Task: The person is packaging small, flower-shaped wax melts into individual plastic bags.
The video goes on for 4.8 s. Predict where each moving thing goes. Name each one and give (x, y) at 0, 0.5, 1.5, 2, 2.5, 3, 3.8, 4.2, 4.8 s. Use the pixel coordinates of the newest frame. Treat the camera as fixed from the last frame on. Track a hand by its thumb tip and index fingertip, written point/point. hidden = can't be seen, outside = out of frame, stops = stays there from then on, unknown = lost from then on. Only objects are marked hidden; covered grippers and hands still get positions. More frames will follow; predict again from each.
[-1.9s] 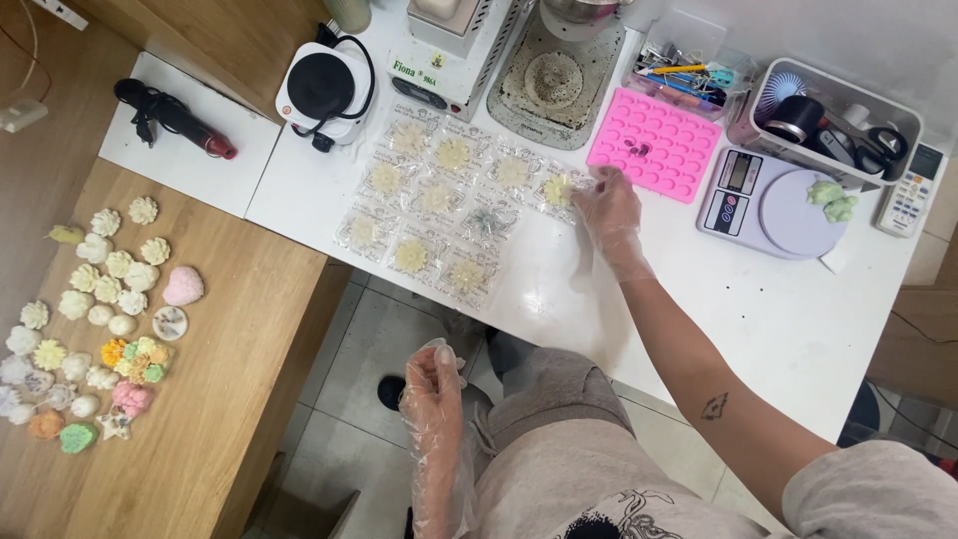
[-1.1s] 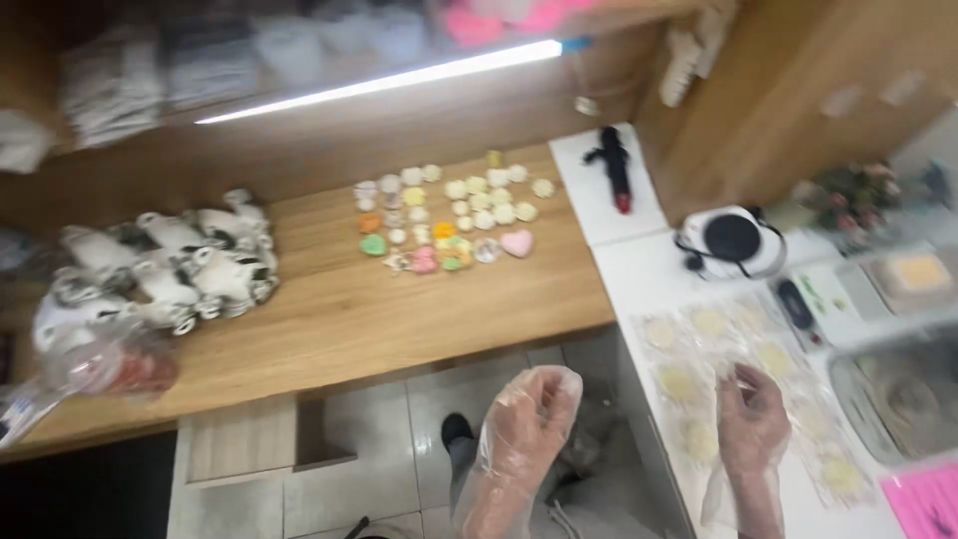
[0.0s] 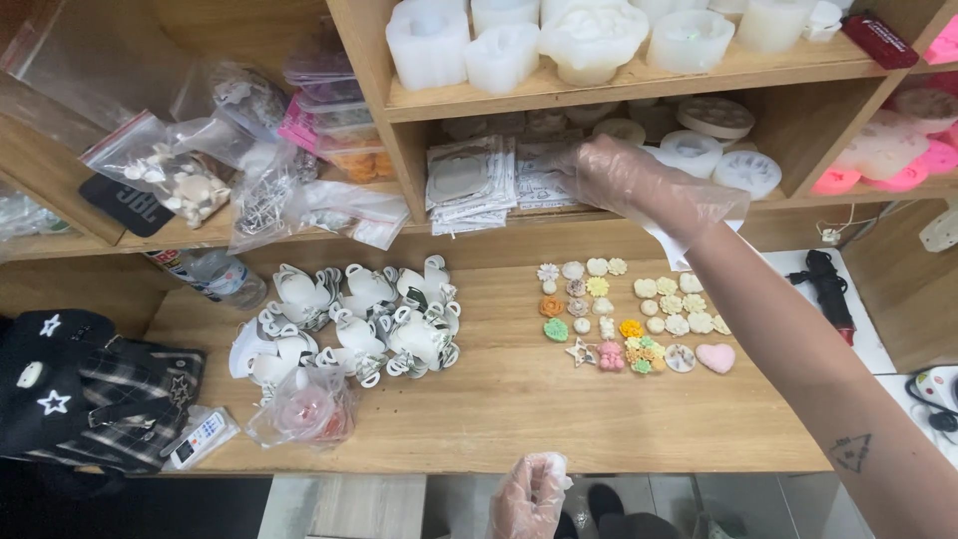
empty printed plastic bag: hidden hidden hidden hidden (532, 154) (626, 224) (688, 269) (704, 287) (712, 283)
left hand: (555, 469)/(556, 464) (579, 438)/(573, 425) (609, 341)/(610, 336) (611, 348)/(609, 344) (607, 354)/(602, 345) (624, 294)/(586, 270) (678, 279)/(682, 250) (688, 286)/(694, 274) (682, 271)/(679, 270)
right hand: (557, 182)/(537, 161) (569, 170)/(582, 183) (567, 135)/(547, 149) (551, 166)/(552, 166) (548, 155)/(548, 145) (678, 239)/(676, 221) (691, 286)/(696, 253) (699, 285)/(704, 263) (801, 226)/(786, 217)

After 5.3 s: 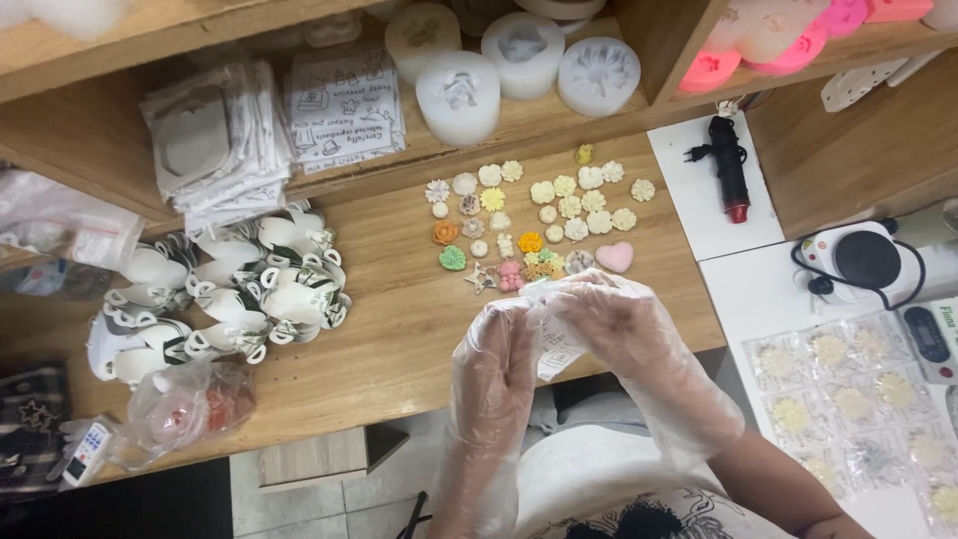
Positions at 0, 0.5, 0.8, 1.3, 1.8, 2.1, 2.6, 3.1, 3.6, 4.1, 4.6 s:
empty printed plastic bag: (552, 329) (514, 352) (517, 348) (525, 339) (531, 328) (493, 282) (478, 294) (463, 282) (467, 286) (482, 278) (473, 280)
left hand: (533, 318)/(540, 312) (492, 313)/(495, 308) (497, 313)/(501, 309) (508, 296)/(514, 299) (511, 283)/(517, 286) (473, 267)/(400, 253) (464, 294)/(442, 268) (454, 289)/(417, 249) (435, 291)/(413, 251) (436, 275)/(452, 235) (423, 288)/(432, 247)
right hand: (561, 311)/(555, 298) (559, 302)/(549, 297) (571, 320)/(546, 286) (571, 315)/(553, 296) (551, 296)/(541, 282) (528, 277)/(534, 268) (498, 303)/(505, 274) (487, 287)/(484, 275) (476, 294)/(471, 278) (489, 297)/(510, 291) (505, 299)/(517, 298)

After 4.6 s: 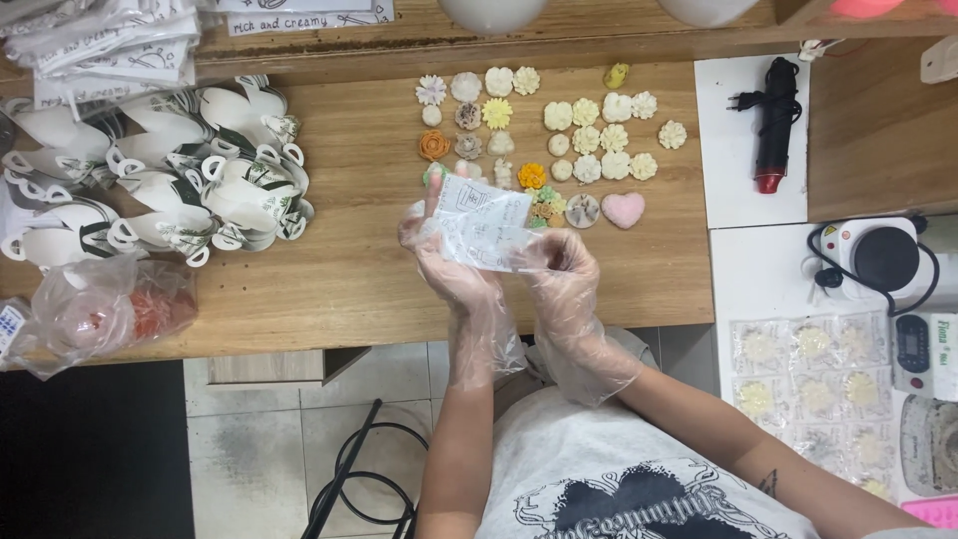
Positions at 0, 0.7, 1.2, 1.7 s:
empty printed plastic bag: (482, 223) (472, 232) (471, 234) (464, 242)
left hand: (422, 225)/(439, 174) (410, 216)/(443, 169) (445, 226)/(459, 187) (433, 233)/(435, 207)
right hand: (516, 251)/(530, 251) (508, 293)/(505, 288) (484, 305)/(454, 245) (486, 308)/(456, 259)

